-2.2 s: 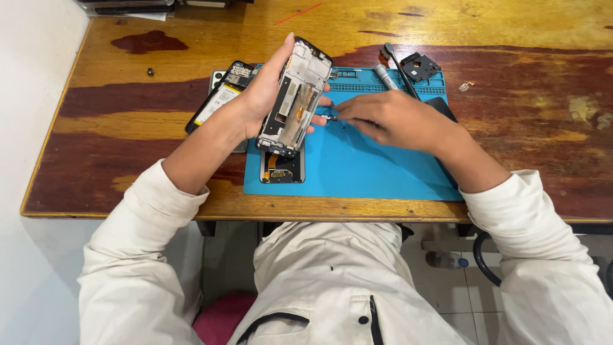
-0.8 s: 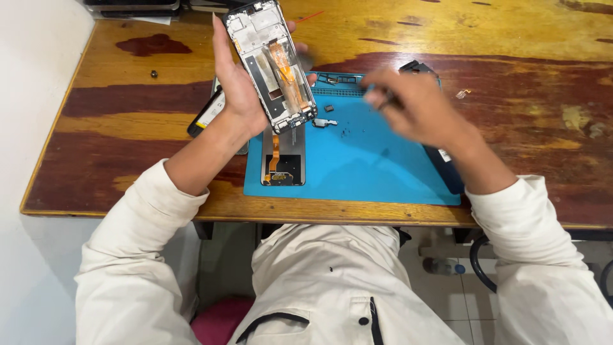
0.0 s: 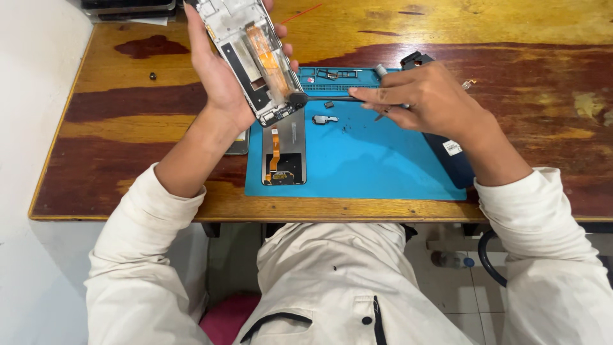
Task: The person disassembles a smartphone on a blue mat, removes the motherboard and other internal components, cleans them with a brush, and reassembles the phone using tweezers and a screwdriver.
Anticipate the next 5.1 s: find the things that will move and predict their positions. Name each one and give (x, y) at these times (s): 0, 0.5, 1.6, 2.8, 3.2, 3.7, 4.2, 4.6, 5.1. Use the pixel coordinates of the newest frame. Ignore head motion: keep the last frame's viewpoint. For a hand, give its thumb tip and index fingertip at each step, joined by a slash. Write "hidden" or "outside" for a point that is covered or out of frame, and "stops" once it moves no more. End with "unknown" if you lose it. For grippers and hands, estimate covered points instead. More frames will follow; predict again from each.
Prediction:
silver phone midframe with orange flex cable: (251, 56) (248, 55) (254, 55) (261, 61) (259, 61) (272, 67) (267, 61) stops
black cleaning brush: (350, 99) (373, 57) (338, 94) (334, 106) (391, 66) (417, 85) stops
metal scalpel tool: (383, 114) hidden (380, 119) (370, 118) (416, 73) (436, 86) (379, 80) (349, 97) (342, 92)
left hand: outside (169, 2)/outside (165, 8)/(263, 2) outside/(287, 12) outside/(287, 8) outside/(300, 7) (231, 1)/(290, 11) outside/(300, 8) outside/(299, 8)
right hand: (373, 109)/(349, 94) (393, 73)/(378, 60) (361, 107)/(343, 88) (373, 114)/(344, 101) (406, 77)/(410, 64) (430, 103)/(434, 81) (365, 87)/(366, 75) (330, 103)/(326, 94) (337, 99)/(325, 87)

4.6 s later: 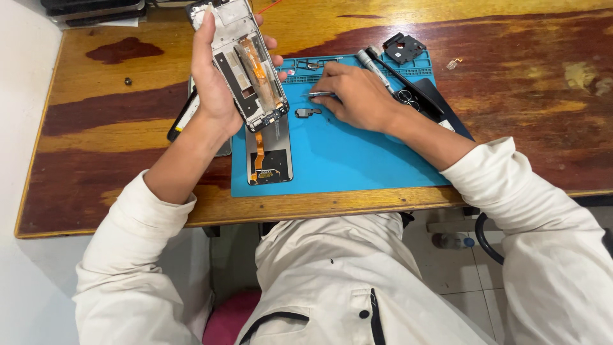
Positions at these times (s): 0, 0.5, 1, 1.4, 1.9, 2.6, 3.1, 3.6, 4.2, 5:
silver phone midframe with orange flex cable: (240, 63) (240, 62) (241, 66) (238, 68) (225, 60) (223, 60) (221, 60) (225, 63) (227, 63) (233, 70)
metal scalpel tool: (329, 94) (320, 90) (318, 111) (307, 133) (297, 112) (293, 107) (292, 106) (290, 106) (295, 124) (298, 138)
small charging-port circuit board: (276, 114) (276, 115) (275, 120) (275, 120) (267, 112) (266, 115) (265, 115) (267, 117) (270, 117) (270, 130)
small dark rectangular component: (309, 107) (307, 114) (305, 122) (301, 152) stops
left hand: (199, 3)/(267, 8) (192, 0)/(266, 9) (189, 5)/(268, 15) (181, 7)/(259, 14) (174, 11)/(247, 7) (181, 21)/(246, 12) (171, 17)/(242, 10) (172, 12)/(247, 13) (173, 15)/(246, 15) (185, 23)/(258, 26)
right hand: (309, 102)/(306, 93) (316, 98)/(302, 87) (309, 125)/(300, 116) (302, 142)/(294, 135) (299, 118)/(292, 98) (299, 115)/(296, 100) (298, 116)/(297, 102) (298, 117)/(293, 100) (294, 131)/(287, 112) (300, 138)/(282, 120)

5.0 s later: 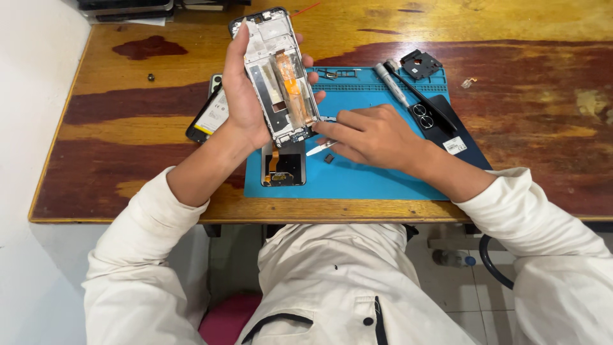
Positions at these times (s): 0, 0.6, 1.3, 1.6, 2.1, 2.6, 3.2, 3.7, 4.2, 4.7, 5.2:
silver phone midframe with orange flex cable: (275, 77) (275, 82) (284, 91) (286, 92) (259, 74) (253, 72) (251, 72) (258, 75) (254, 73) (272, 79) (290, 90)
metal scalpel tool: (329, 145) (327, 141) (323, 165) (324, 169) (337, 141) (345, 107) (342, 109) (342, 117) (348, 112) (323, 138) (363, 111)
small charging-port circuit board: (304, 135) (308, 126) (310, 143) (311, 143) (299, 115) (300, 115) (299, 116) (303, 118) (305, 138) (310, 141) (338, 110)
left hand: (238, 30)/(302, 38) (223, 34)/(286, 45) (244, 45)/(301, 58) (242, 44)/(301, 62) (196, 25)/(269, 27) (191, 31)/(271, 35) (190, 35)/(266, 36) (193, 35)/(269, 39) (194, 29)/(266, 25) (275, 22)/(295, 38) (289, 47)/(279, 29)
right hand: (330, 145)/(316, 127) (323, 146)/(317, 124) (330, 147)/(312, 134) (331, 146)/(314, 136) (323, 134)/(328, 118) (337, 109)/(344, 106) (332, 111)/(340, 106) (331, 120)/(338, 119) (339, 119)/(344, 120) (310, 145)/(312, 135) (348, 112)/(351, 107)

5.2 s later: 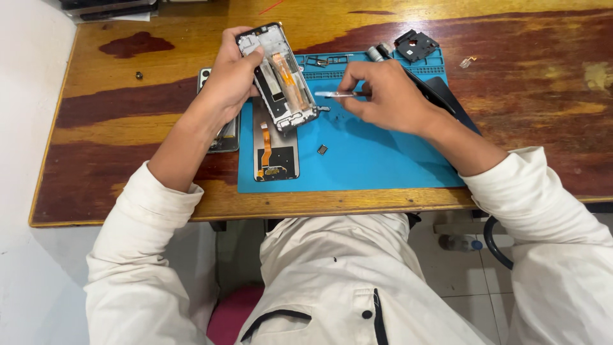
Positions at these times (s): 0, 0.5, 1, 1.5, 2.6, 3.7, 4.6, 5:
silver phone midframe with orange flex cable: (278, 77) (286, 95) (293, 105) stops
metal scalpel tool: (352, 94) (354, 86) (369, 72) (369, 74) (363, 76) (355, 88) (356, 93) (354, 93)
small charging-port circuit board: (328, 95) (316, 90) (324, 69) (326, 70) (328, 69) (330, 75) (326, 73) (324, 73)
left hand: (273, 31)/(262, 13) (280, 46)/(271, 34) (309, 72)/(317, 64) (309, 75)/(315, 69) (309, 72)/(320, 70) (312, 78)/(320, 71) (311, 76)/(316, 70) (309, 80)/(313, 77)
right hand: (338, 96)/(341, 90) (331, 98)/(331, 92) (338, 82)/(345, 79) (337, 82)/(347, 82) (338, 86)/(342, 83) (340, 89)/(341, 87) (338, 90)/(338, 74) (340, 91)/(336, 74)

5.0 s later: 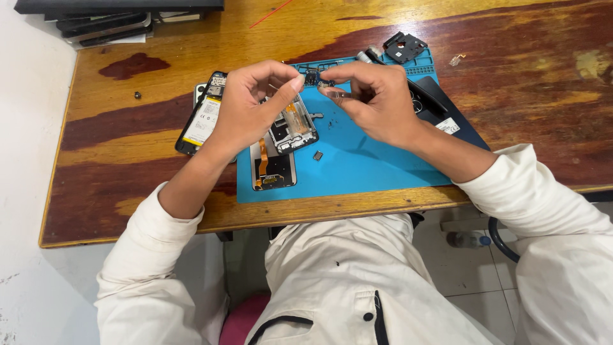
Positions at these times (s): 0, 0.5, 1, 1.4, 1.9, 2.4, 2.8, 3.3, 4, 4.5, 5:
metal scalpel tool: (345, 95) (343, 94) (345, 95) (345, 94) (347, 103) (352, 97) (351, 100) (349, 105) (364, 145) (363, 149) (370, 155)
small charging-port circuit board: (314, 78) (316, 78) (314, 78) (315, 80) (314, 96) (318, 90) (316, 92) (317, 94) (325, 115) (326, 121) (331, 127)
left hand: (300, 85)/(304, 82) (302, 84)/(307, 79) (303, 86)/(308, 82) (306, 91)/(300, 60) (310, 103)/(310, 90) (306, 94)/(306, 84) (304, 92)/(304, 89) (308, 93)/(309, 89) (316, 117)/(310, 109) (320, 123)/(311, 115) (323, 126)/(315, 119)
right hand: (331, 94)/(326, 78) (332, 92)/(326, 77) (332, 92)/(324, 75) (333, 92)/(328, 76) (332, 100)/(323, 92) (333, 92)/(329, 92) (333, 95)/(328, 95) (334, 99)/(328, 96) (338, 111)/(338, 105) (333, 123)/(342, 114) (337, 127)/(345, 122)

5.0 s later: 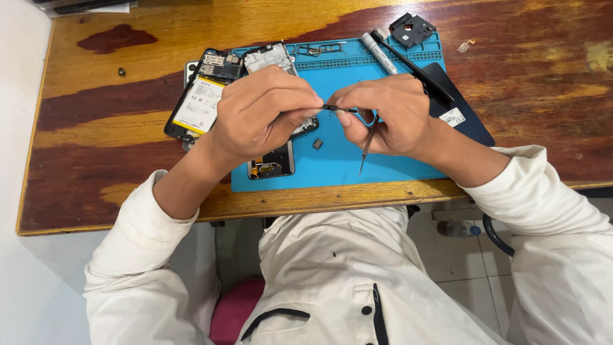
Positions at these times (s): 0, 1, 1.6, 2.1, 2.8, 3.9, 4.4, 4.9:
metal scalpel tool: (370, 138) (363, 137) (362, 139) (361, 139) (360, 137) (358, 144) (356, 146) (353, 149)
small charging-port circuit board: (329, 107) (326, 102) (324, 104) (325, 104) (320, 104) (321, 116) stops
left hand: (321, 106)/(313, 97) (319, 104)/(315, 92) (322, 107)/(316, 93) (322, 109)/(316, 96) (322, 111)/(312, 93) (320, 119)/(311, 107) (329, 125)/(312, 109) (330, 130)/(315, 108)
right hand: (336, 107)/(344, 101) (334, 104)/(341, 96) (332, 106)/(339, 99) (332, 105)/(339, 99) (337, 106)/(339, 98) (332, 114)/(329, 107) stops

